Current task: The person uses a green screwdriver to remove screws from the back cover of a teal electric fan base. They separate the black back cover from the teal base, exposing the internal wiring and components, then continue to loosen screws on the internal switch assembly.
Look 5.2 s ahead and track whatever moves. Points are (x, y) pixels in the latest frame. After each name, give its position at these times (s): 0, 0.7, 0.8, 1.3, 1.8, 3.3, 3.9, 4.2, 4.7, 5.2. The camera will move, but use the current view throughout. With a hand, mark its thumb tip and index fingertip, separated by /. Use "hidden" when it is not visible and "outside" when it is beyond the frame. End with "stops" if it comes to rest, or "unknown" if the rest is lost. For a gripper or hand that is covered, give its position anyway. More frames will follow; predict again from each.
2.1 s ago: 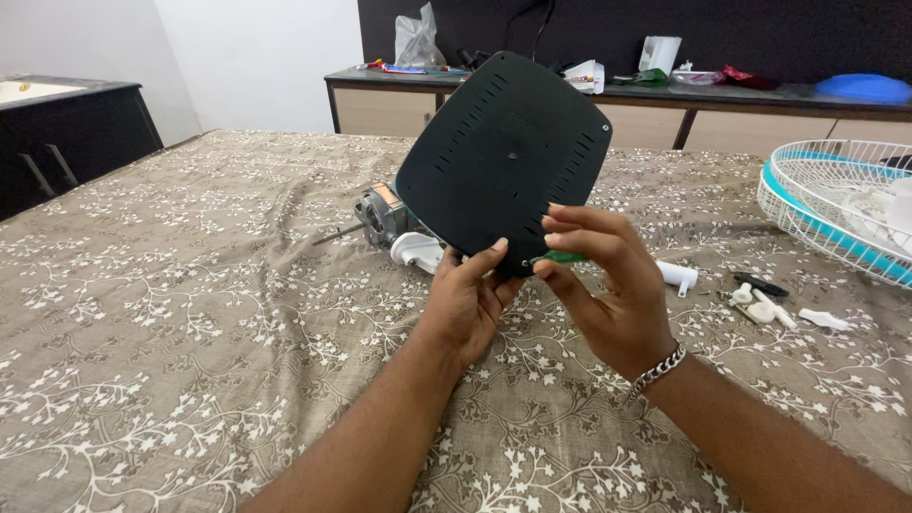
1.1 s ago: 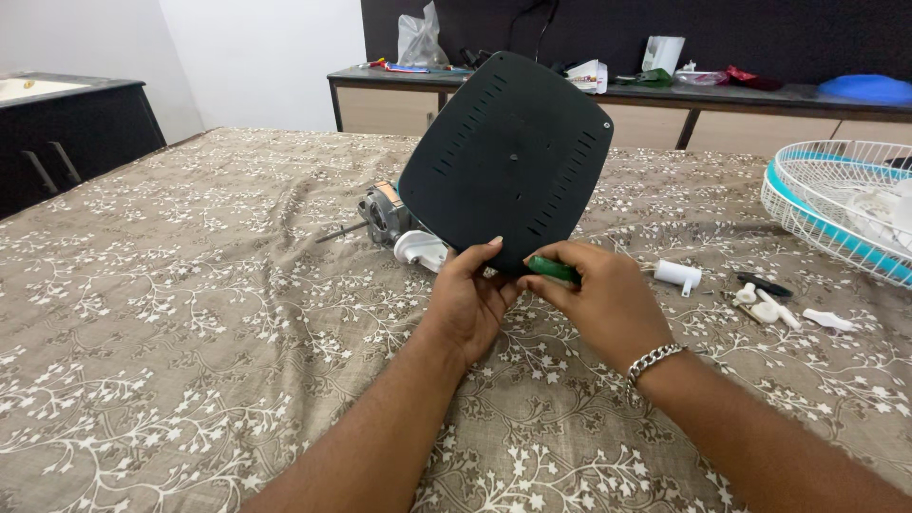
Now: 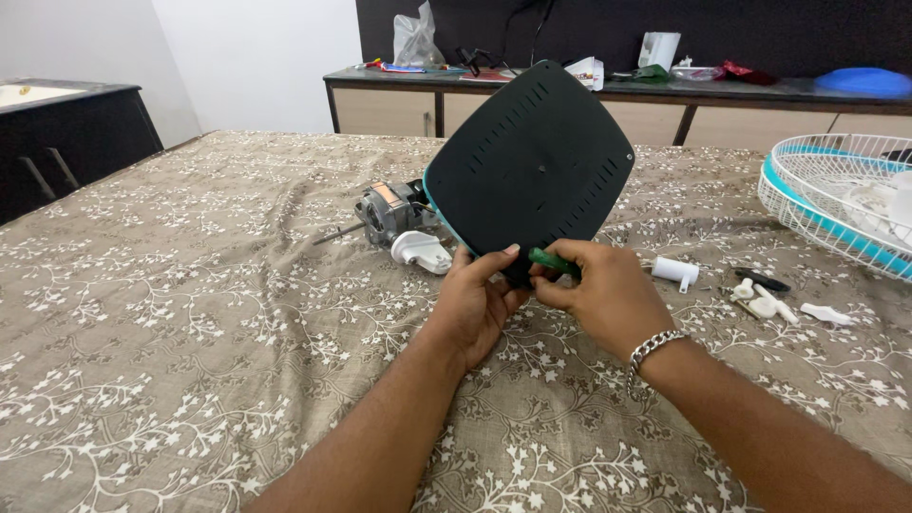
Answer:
green screwdriver: (553, 262) (680, 267) (718, 286) (735, 321) (643, 225) (634, 222) (672, 224) (673, 223) (670, 223) (662, 228)
black vented back cover: (530, 171) (530, 194) (531, 196) (501, 189) (491, 180) (454, 184) (475, 185) stops
teal fan base: (433, 208) (427, 173) (431, 173) (391, 158) hidden hidden hidden hidden hidden hidden
small silver screw: (628, 157) (626, 218) (625, 225) (607, 211) (597, 216) (559, 213) (584, 225) stops
left hand: (512, 249)/(499, 231) (461, 220)/(466, 222) (461, 222)/(466, 224) (423, 221)/(426, 225) (409, 218)/(431, 225) (521, 225)/(517, 221) (545, 242)/(518, 226) stops
right hand: (531, 284)/(541, 272) (652, 289)/(665, 304) (697, 310)/(710, 323) (717, 349)/(716, 350) (612, 224)/(610, 232) (629, 214)/(613, 222) (646, 215)/(676, 205) (646, 213)/(674, 205) (639, 214)/(666, 206) (630, 221)/(658, 212)

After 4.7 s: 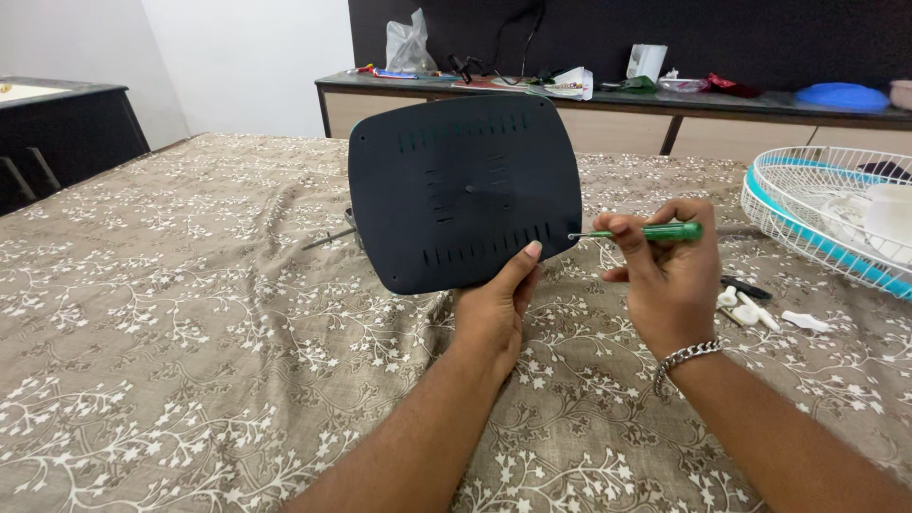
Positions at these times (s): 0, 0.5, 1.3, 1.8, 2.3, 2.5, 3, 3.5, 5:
green screwdriver: (653, 232) (646, 237) (634, 233) (628, 236) (627, 234) (624, 233) (609, 226) (616, 227) (603, 232)
left hand: (533, 252)/(505, 235) (535, 253)/(505, 236) (517, 240)/(499, 233) (524, 249)/(492, 241) (525, 248)/(502, 236) (514, 243)/(491, 237) (496, 234)/(488, 235) (495, 232)/(487, 238) (495, 234)/(480, 234)
right hand: (623, 223)/(649, 216) (614, 230)/(642, 222) (607, 233)/(639, 200) (618, 230)/(646, 167) (597, 240)/(618, 213) (596, 241)/(611, 208) (603, 235)/(606, 200) (602, 237)/(621, 210) (603, 238)/(605, 214)

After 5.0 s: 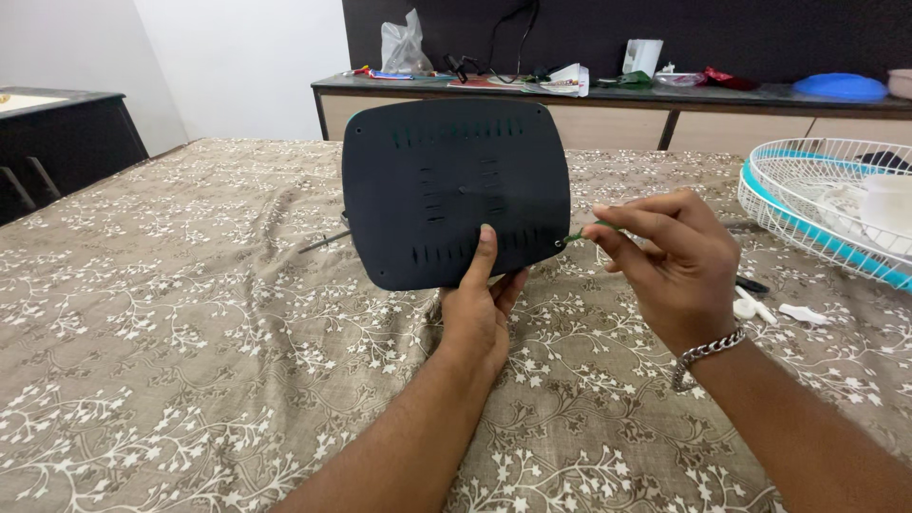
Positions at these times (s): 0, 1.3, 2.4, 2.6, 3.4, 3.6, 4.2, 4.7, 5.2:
right hand: (596, 234)/(597, 210) (587, 236)/(585, 201) (591, 243)/(587, 206) (588, 244)/(592, 211) (593, 237)/(593, 193) (594, 236)/(597, 192) (588, 246)/(589, 204) (588, 235)/(590, 191) (591, 236)/(598, 184)

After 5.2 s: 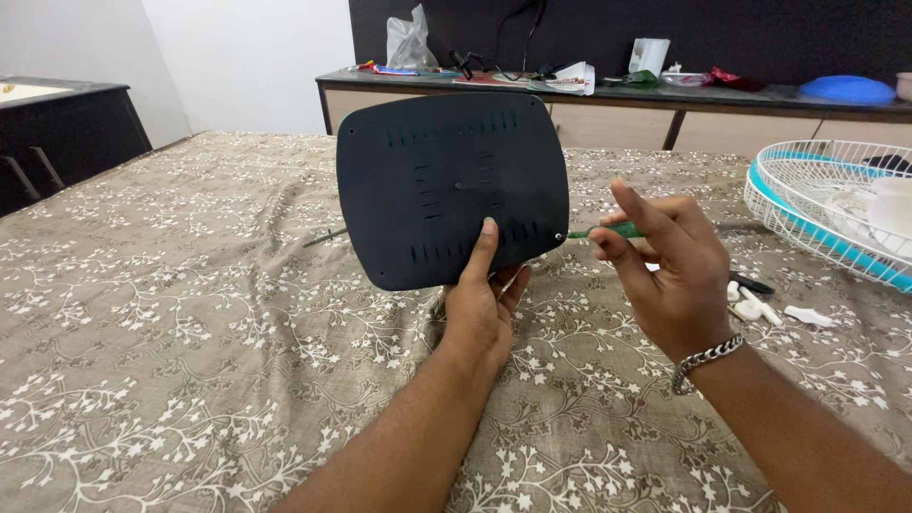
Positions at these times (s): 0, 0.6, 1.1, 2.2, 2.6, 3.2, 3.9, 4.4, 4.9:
right hand: (597, 233)/(606, 181) (610, 225)/(613, 190) (611, 221)/(616, 187) (599, 230)/(605, 188) (593, 234)/(596, 196) (614, 238)/(614, 197) (593, 235)/(595, 192) (608, 233)/(608, 191) (612, 237)/(614, 192)

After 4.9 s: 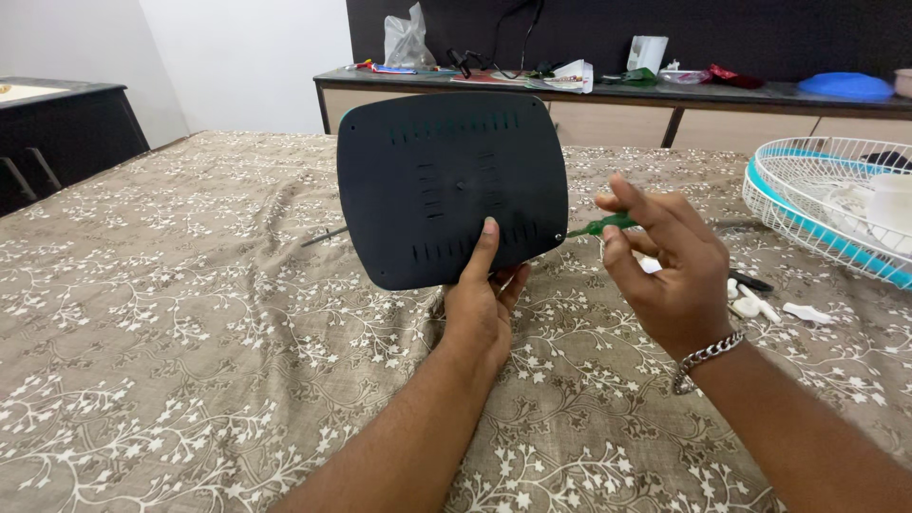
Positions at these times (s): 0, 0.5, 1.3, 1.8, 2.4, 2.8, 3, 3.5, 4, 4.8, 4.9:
green screwdriver: (603, 225) (602, 233) (599, 228) (610, 222) (616, 245) (603, 248) (606, 244) (596, 255) stops
black vented back cover: (453, 190) (453, 189) (454, 191) (452, 190) (456, 191) (468, 188) (468, 189) stops
left hand: (494, 226)/(489, 232) (494, 226)/(489, 231) (495, 229)/(488, 235) (494, 227)/(487, 237) (498, 229)/(491, 236) (507, 232)/(500, 239) stops
right hand: (612, 235)/(614, 190) (594, 239)/(593, 212) (608, 222)/(606, 196) (604, 238)/(615, 185) (568, 255)/(589, 255) (563, 251)/(583, 260) (557, 248)/(583, 248) (556, 257)/(580, 234) (564, 263)/(574, 243) (570, 258)/(579, 245) (562, 261)/(581, 248)

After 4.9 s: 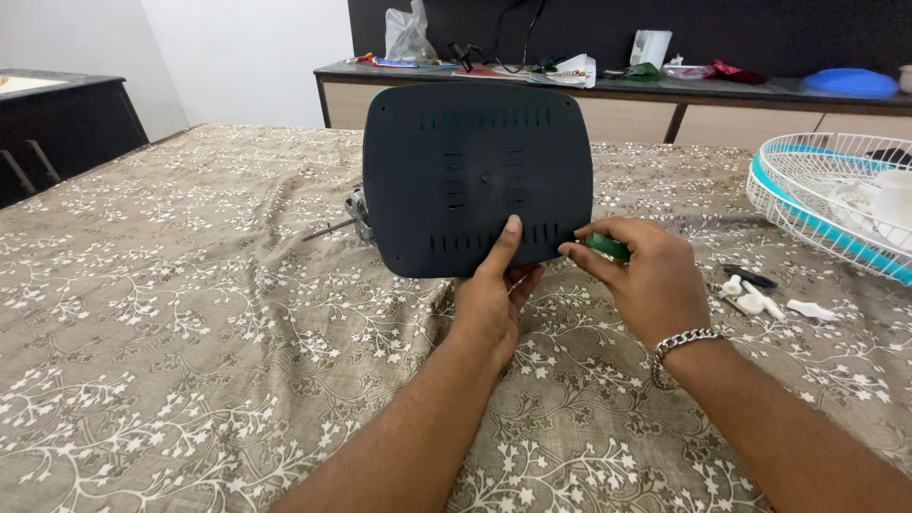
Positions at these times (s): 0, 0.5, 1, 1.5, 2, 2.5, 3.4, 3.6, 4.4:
green screwdriver: (607, 247) (612, 247) (676, 228) (720, 302) (694, 275) (623, 218) (631, 232) (636, 233) (667, 244)
black vented back cover: (479, 180) (481, 180) (492, 185) (482, 196) (493, 220) (503, 221) (518, 228) (519, 233) (549, 365)
teal fan base: hidden hidden hidden hidden (402, 156) (407, 173) (509, 140) (510, 146) (516, 220)
left hand: (515, 225)/(505, 231) (517, 227)/(503, 231) (526, 233)/(514, 240) (524, 234)/(516, 242) (523, 261)/(539, 280) (423, 208)/(365, 188) (452, 215)/(407, 235) (459, 220)/(400, 231) (426, 358)/(451, 338)
right hand: (566, 254)/(585, 241) (580, 253)/(581, 233) (644, 252)/(637, 251) (699, 346)/(698, 341) (661, 301)/(666, 299) (585, 234)/(596, 238) (574, 247)/(596, 237) (578, 251)/(604, 231) (644, 261)/(648, 279)

